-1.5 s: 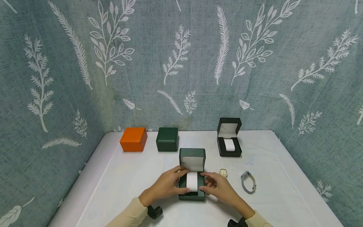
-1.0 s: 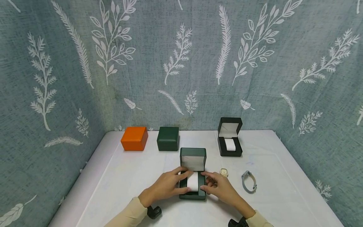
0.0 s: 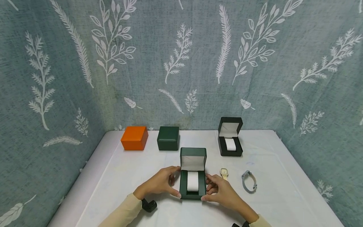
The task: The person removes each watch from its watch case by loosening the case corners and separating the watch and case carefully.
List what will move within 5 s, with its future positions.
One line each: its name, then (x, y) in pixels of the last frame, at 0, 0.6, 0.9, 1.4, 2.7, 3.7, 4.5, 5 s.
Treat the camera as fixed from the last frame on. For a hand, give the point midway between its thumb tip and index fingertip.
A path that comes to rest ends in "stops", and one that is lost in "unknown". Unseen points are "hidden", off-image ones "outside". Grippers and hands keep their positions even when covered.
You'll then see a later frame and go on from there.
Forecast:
green watch box: (193, 174) (196, 160) (200, 149) (203, 139) stops
left hand: (177, 181) (182, 167) (185, 156) (189, 145) (189, 143) (165, 141) (156, 132) (154, 133)
right hand: (198, 184) (202, 170) (205, 159) (206, 148) (205, 146) (198, 147) (171, 147) (170, 145)

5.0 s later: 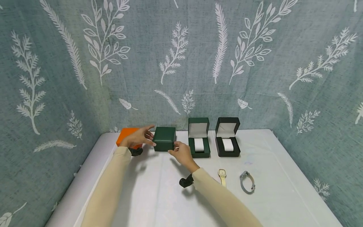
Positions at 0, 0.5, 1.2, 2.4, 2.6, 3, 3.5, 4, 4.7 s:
green watch box: (164, 139) (164, 139) (164, 140) (166, 146) (169, 151) (175, 162) (180, 174) (182, 179) (181, 181)
left hand: (151, 134) (152, 135) (152, 137) (153, 144) (155, 148) (159, 158) (165, 170) (168, 175) (167, 177)
right hand: (167, 146) (168, 144) (168, 145) (171, 152) (174, 157) (180, 169) (186, 182) (189, 189) (189, 187)

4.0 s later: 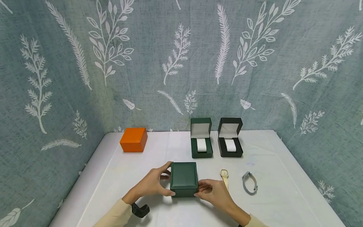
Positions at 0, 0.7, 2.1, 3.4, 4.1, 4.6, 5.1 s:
left hand: (170, 175) (169, 177) (169, 180) stops
right hand: (191, 189) (191, 187) (186, 177) (187, 166) (189, 156) (190, 155) (191, 165)

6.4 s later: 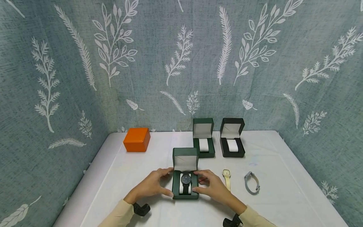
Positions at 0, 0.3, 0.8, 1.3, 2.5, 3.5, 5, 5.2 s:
left hand: (170, 179) (170, 176) (176, 181) (178, 182) (179, 181) (179, 179) (181, 177) (181, 176)
right hand: (188, 180) (188, 180) (188, 180) (188, 180) (188, 179) (187, 177) (182, 176) (181, 176)

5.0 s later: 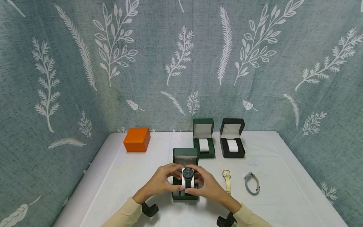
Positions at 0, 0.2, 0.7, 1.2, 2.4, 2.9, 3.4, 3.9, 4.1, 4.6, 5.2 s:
black wristwatch: (188, 175) (188, 175) (188, 175) (190, 175) (194, 174) (196, 174) (205, 175) (208, 176) stops
right hand: (182, 176) (182, 176) (181, 176) (182, 176) (186, 174) (189, 175) (197, 175) (200, 176) stops

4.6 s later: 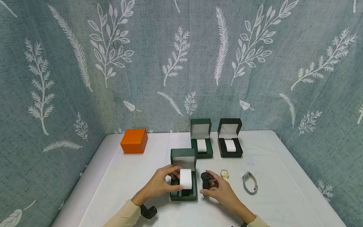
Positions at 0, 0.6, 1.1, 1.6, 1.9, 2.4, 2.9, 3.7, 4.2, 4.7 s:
right hand: (199, 179) (200, 177) (201, 175) (200, 175) (201, 176) (200, 175) (190, 178) (187, 180) stops

